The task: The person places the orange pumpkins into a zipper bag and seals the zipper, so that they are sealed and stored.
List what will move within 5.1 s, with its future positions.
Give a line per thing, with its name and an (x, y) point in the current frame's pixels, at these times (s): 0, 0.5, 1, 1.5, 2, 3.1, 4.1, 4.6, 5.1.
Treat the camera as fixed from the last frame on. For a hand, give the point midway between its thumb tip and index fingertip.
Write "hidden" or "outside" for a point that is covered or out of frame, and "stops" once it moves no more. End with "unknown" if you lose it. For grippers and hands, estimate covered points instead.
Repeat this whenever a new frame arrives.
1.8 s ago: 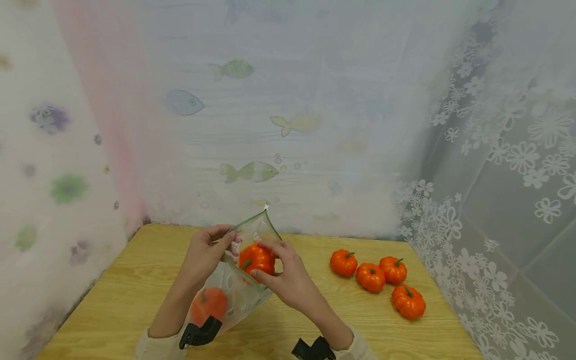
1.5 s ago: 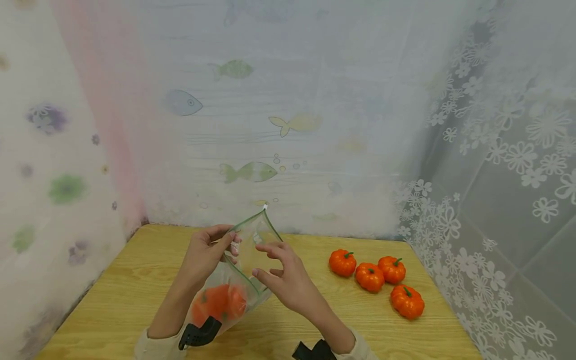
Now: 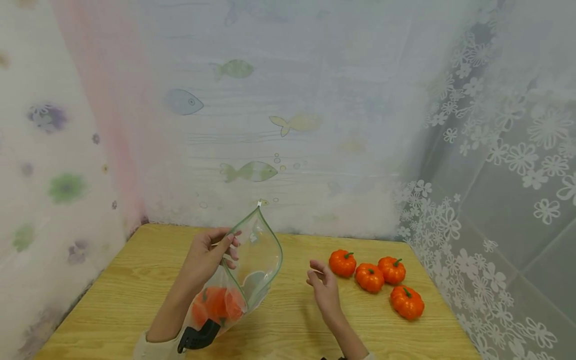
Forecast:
small orange pumpkin: (342, 263) (342, 263) (342, 263) (334, 258) (326, 255) (329, 253) (321, 257) (314, 255) (310, 256)
right hand: (308, 265) (325, 268) (344, 259) (343, 254) (333, 253) (327, 249) (321, 253) (318, 251) (315, 250)

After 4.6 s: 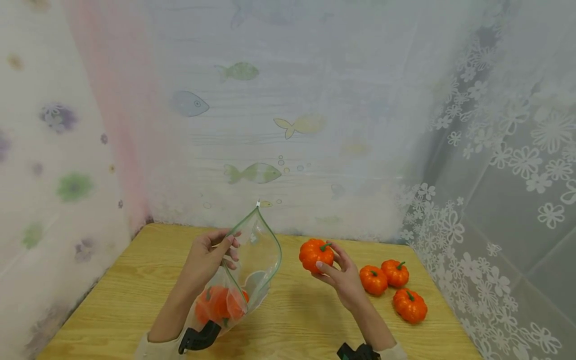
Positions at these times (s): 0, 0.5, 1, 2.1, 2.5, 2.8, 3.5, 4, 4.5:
small orange pumpkin: (316, 256) (313, 256) (299, 262) (269, 256) (261, 252) (259, 258) (262, 268) (260, 267) (258, 266)
right hand: (320, 253) (317, 252) (304, 257) (273, 255) (264, 250) (262, 254) (263, 262) (259, 262) (253, 262)

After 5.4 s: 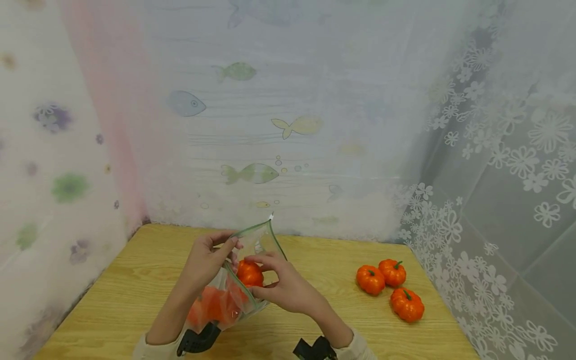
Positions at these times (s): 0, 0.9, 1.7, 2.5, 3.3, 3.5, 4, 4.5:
small orange pumpkin: (248, 276) (245, 284) (246, 282) (245, 283) (247, 287) (245, 287) stops
small orange pumpkin: (370, 280) (370, 280) (370, 280) (368, 278) (364, 282) (364, 281) (361, 280) (345, 274)
right hand: (244, 273) (277, 247) (345, 250) (371, 267) (363, 273) (363, 276) (359, 275) (343, 270)

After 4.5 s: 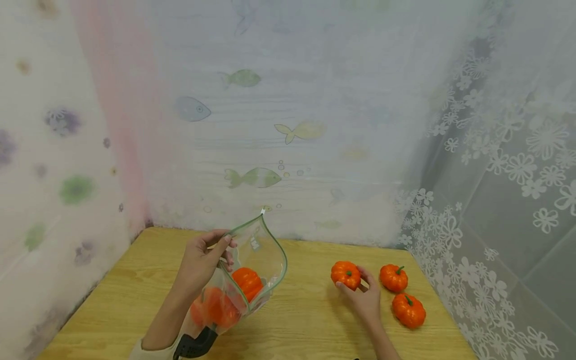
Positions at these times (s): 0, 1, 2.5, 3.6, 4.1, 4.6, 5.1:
clear zipper bag with green seal: (239, 277) (238, 276) (239, 280) (238, 280) (236, 280) (232, 268) (233, 268)
small orange pumpkin: (202, 309) (202, 307) (203, 310) (203, 309) (201, 309) (197, 292) (200, 292)
small orange pumpkin: (220, 306) (221, 304) (224, 306) (224, 304) (222, 304) (218, 288) (221, 288)
small orange pumpkin: (245, 285) (246, 284) (250, 287) (252, 285) (249, 285) (244, 273) (246, 273)
small orange pumpkin: (346, 275) (318, 269) (284, 270) (264, 255) (259, 256) (249, 242) (252, 240)
left hand: (231, 236) (233, 237) (239, 240) (241, 238) (239, 237) (238, 227) (241, 226)
right hand: (344, 273) (320, 270) (286, 270) (262, 253) (258, 254) (252, 243) (253, 241)

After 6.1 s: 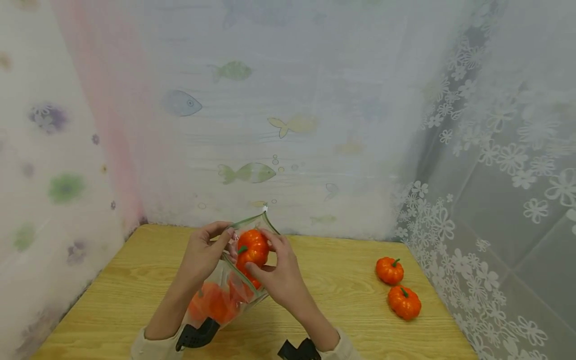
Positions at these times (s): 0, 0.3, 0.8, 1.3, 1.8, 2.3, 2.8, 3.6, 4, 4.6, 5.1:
clear zipper bag with green seal: (231, 276) (231, 276) (230, 276) (232, 270) (229, 269) (225, 265) (223, 266) (221, 268) (224, 278) (226, 279) (225, 274)
small orange pumpkin: (218, 301) (217, 301) (215, 302) (215, 301) (214, 301) (211, 296) (208, 299) (207, 302) (212, 315) (213, 317) (211, 310)
small orange pumpkin: (245, 282) (245, 282) (243, 281) (243, 278) (240, 277) (236, 273) hidden hidden hidden hidden hidden
small orange pumpkin: (252, 248) (252, 247) (247, 246) (239, 246) (233, 245) (225, 244) (221, 267) (220, 270) (224, 280) (226, 283) (223, 278)
left hand: (234, 230) (234, 230) (232, 228) (224, 226) (217, 224) (211, 222) (207, 224) (205, 228) (206, 236) (211, 236) (210, 233)
right hand: (250, 245) (250, 245) (244, 244) (279, 243) (325, 265) (370, 286) (406, 295) (407, 302) (411, 304) (411, 301) (404, 302)

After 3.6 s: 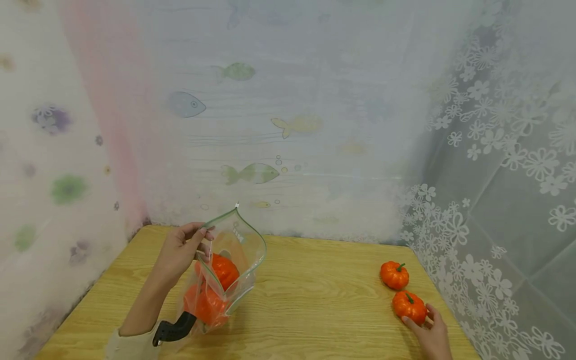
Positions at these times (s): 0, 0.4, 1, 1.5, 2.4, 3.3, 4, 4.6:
clear zipper bag with green seal: (223, 270) (227, 281) (229, 282) (228, 277) (225, 269) (227, 277) stops
small orange pumpkin: (209, 305) (213, 319) (215, 320) (213, 314) (209, 304) (211, 314) (211, 319) (211, 319)
small orange pumpkin: (222, 272) (227, 283) (228, 286) (226, 281) (224, 273) (226, 281) stops
small orange pumpkin: (409, 308) (417, 312) (419, 312) (411, 312) (386, 297) (348, 312) (320, 313) (302, 295)
right hand: (413, 309) (417, 310) (417, 307) (410, 308) (387, 297) (348, 307) (319, 305) (302, 289)

